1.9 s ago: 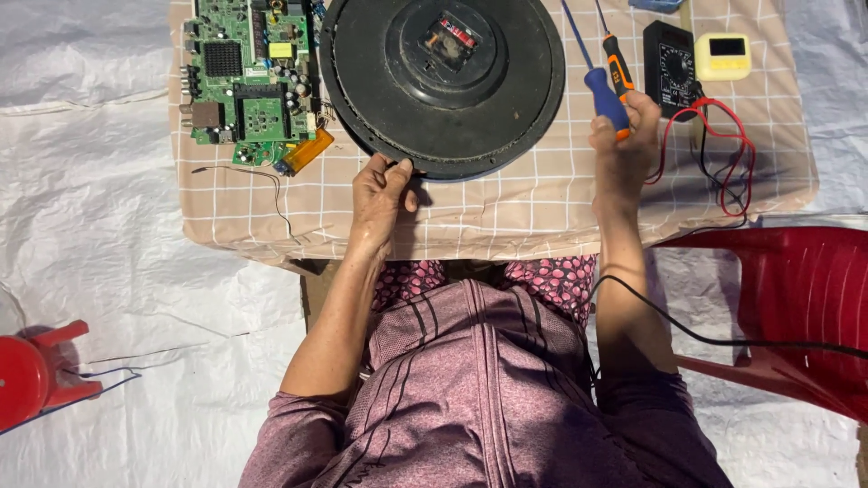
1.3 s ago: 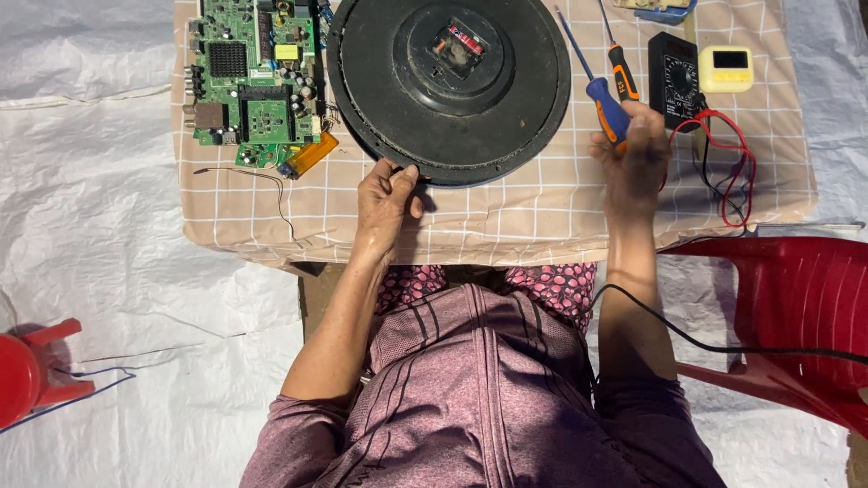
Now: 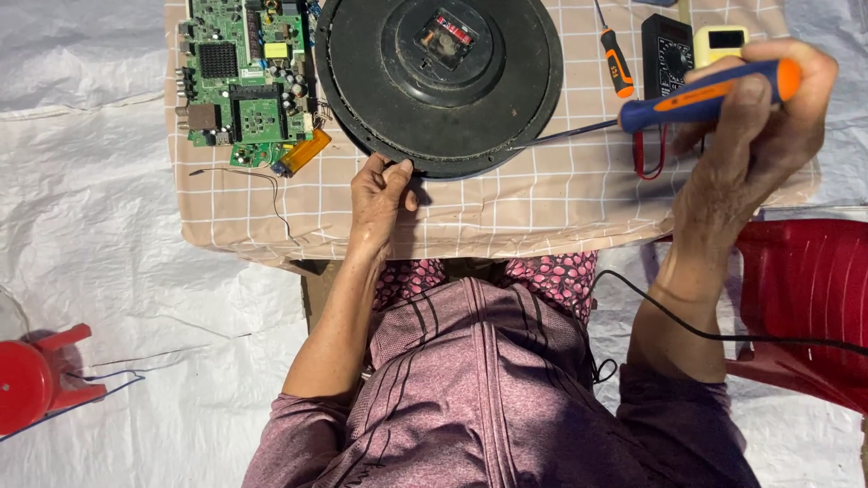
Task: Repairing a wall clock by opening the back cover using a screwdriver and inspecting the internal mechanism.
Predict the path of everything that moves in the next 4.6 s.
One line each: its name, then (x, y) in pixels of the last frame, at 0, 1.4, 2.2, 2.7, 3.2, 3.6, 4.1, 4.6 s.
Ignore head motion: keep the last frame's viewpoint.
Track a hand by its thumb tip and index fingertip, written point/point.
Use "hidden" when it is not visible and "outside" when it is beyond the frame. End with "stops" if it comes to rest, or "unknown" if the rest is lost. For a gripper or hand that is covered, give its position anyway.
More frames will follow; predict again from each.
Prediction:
blue-handled screwdriver: (637, 117) (554, 108) (552, 109) (549, 122) (549, 126) (571, 108) stops
right hand: (766, 76)/(749, 57) (588, 64)/(611, 26) (591, 87)/(582, 41) (586, 113)/(571, 38) (581, 118)/(568, 55) (598, 52)/(657, 59) (611, 53)/(666, 79) (613, 59)/(659, 78)

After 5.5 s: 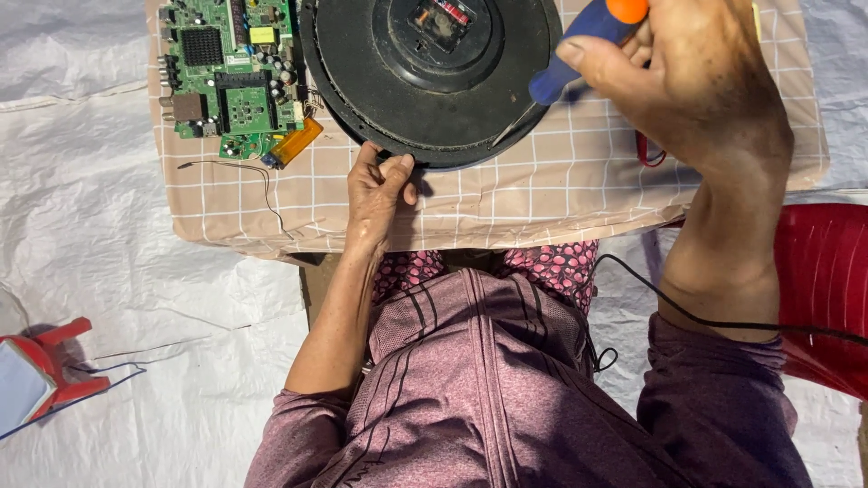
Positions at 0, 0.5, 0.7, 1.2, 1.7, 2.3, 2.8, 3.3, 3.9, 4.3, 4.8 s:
blue-handled screwdriver: (547, 87) (543, 99) (544, 93) (547, 92) (539, 100) (540, 98) (546, 96) (548, 95) (557, 94) (558, 99) (602, 77)
left hand: (411, 158)/(389, 160) (411, 160)/(395, 153) (411, 157)/(411, 154) (411, 164)/(408, 163) (412, 163)/(413, 152) (413, 165)/(397, 172) (412, 167)/(406, 149) (411, 168)/(405, 152) (413, 167)/(401, 173) (412, 167)/(403, 165) (413, 165)/(404, 163)
right hand: (578, 53)/(635, 32) (595, 94)/(555, 39) (568, 68)/(572, 34) (572, 64)/(573, 39) (555, 87)/(555, 39) (548, 82)/(598, 52) (551, 63)/(580, 65) (564, 66)/(623, 51) (590, 57)/(627, 39) (580, 61)/(614, 2) outside/(717, 35)

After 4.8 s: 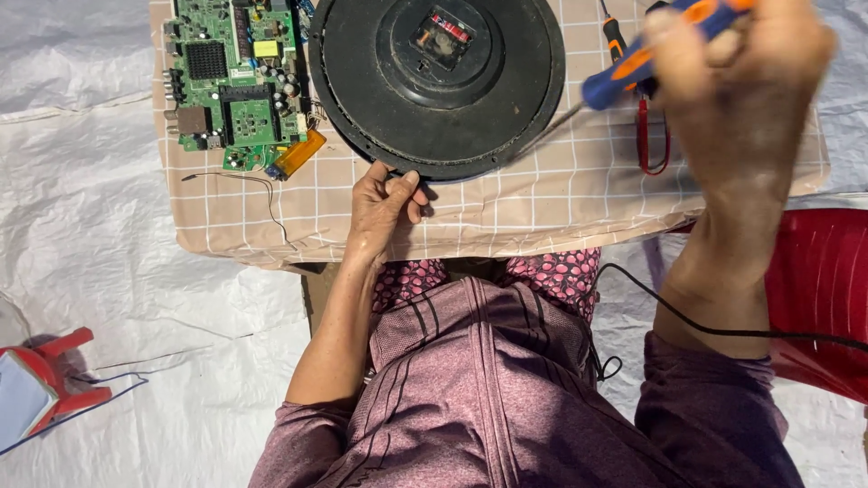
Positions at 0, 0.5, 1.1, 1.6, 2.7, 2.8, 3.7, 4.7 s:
blue-handled screwdriver: (601, 91) (648, 55) (594, 79) (569, 86) stops
left hand: (415, 177)/(406, 175) (416, 176)/(403, 182) (417, 176)/(402, 183) (419, 168)/(418, 158) (411, 163)/(415, 157) (412, 163)/(417, 158) (391, 169)/(399, 168) (390, 177)/(380, 190)
right hand: (660, 15)/(714, 51) (682, 80)/(702, 83) (598, 130)/(604, 108) (562, 129)/(558, 117) (547, 146)/(562, 114) (546, 142)/(562, 108) (559, 134)/(576, 93) outside

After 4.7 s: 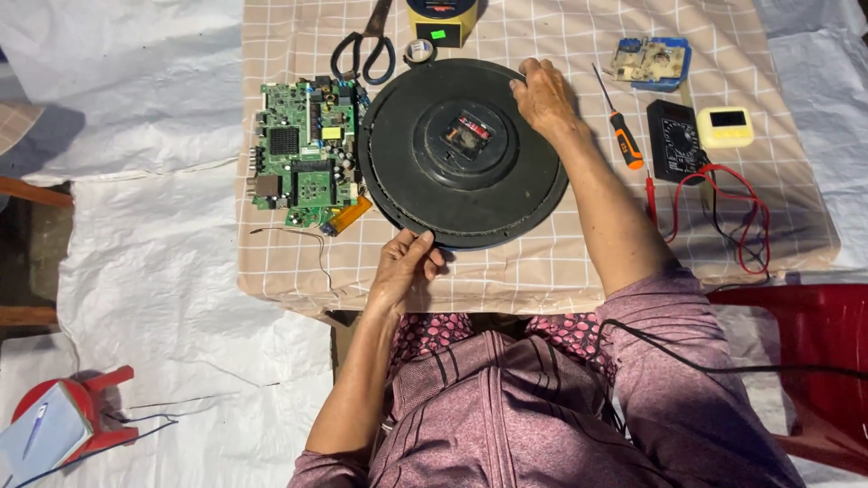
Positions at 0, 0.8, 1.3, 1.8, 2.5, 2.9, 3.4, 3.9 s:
round black wall clock: (464, 153) (468, 145) (469, 132) stops
left hand: (431, 236)/(421, 246) (407, 216)/(403, 219) (403, 188)/(395, 196) (408, 188)/(396, 200) (424, 205)/(416, 192) (427, 206)/(415, 197) (416, 210)/(414, 197) (417, 205)/(425, 207)
right hand: (513, 82)/(522, 70) (544, 84)/(560, 89) (559, 87)/(574, 84) (572, 142)/(575, 124) (540, 219)/(549, 197) (538, 212)/(547, 195) stops

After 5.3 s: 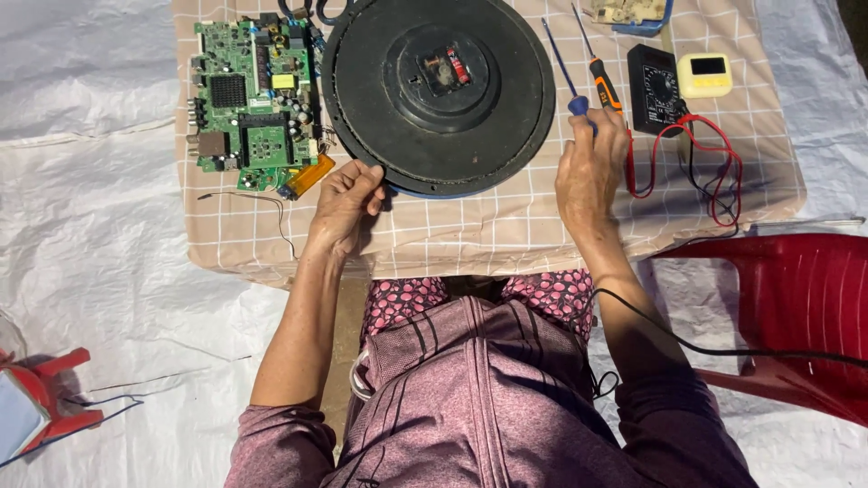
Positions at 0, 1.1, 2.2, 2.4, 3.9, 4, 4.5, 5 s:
round black wall clock: (438, 88) (442, 93) (437, 86) (432, 84) (457, 97) stops
left hand: (378, 170)/(377, 177) (388, 183)/(383, 168) (388, 184)/(385, 171) (386, 180)/(376, 176) (376, 162)/(365, 171) stops
right hand: (571, 139)/(571, 120) (534, 161)/(531, 144) (536, 115)/(538, 95) (527, 29)/(535, 11) (519, 19)/(543, 21) (519, 17)/(544, 19) (535, 20)/(556, 3) (584, 138)/(603, 112)

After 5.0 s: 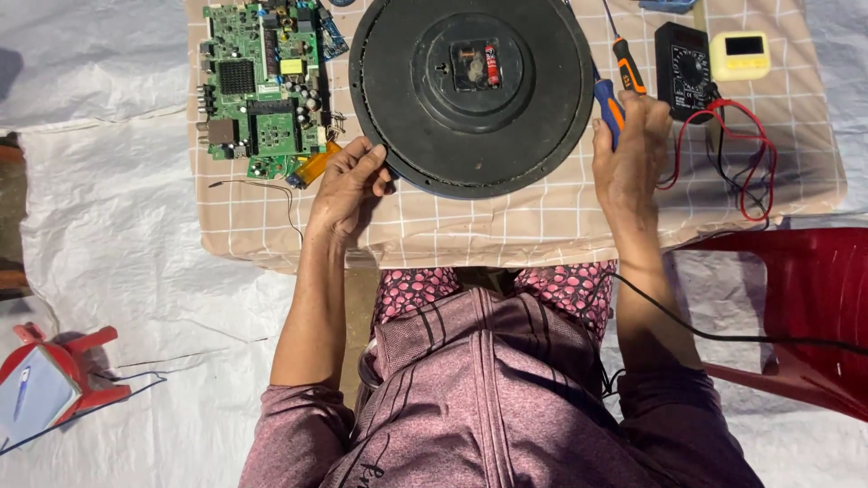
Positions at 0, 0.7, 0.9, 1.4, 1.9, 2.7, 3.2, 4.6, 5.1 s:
round black wall clock: (471, 83) (478, 85) (478, 84) (474, 86) (470, 87) (467, 89) (471, 87) (467, 104) (467, 128)
blue-handled screwdriver: (604, 88) (609, 96) (614, 98) (622, 95) (606, 96) stops
left hand: (384, 150)/(379, 153) (390, 153)/(385, 157) (399, 166)/(393, 153) (394, 170)/(391, 147) (393, 169)/(386, 154) (394, 172)/(391, 158) (391, 166)/(396, 160) (395, 190)/(396, 195) (405, 233)/(414, 226)
right hand: (601, 123)/(622, 95) (601, 132)/(624, 108) (582, 159)/(591, 135) (611, 142)/(633, 114) (612, 121)/(626, 99) (572, 126)/(585, 100) (577, 128)/(591, 102) (601, 111)/(597, 106) (572, 184)/(576, 170)

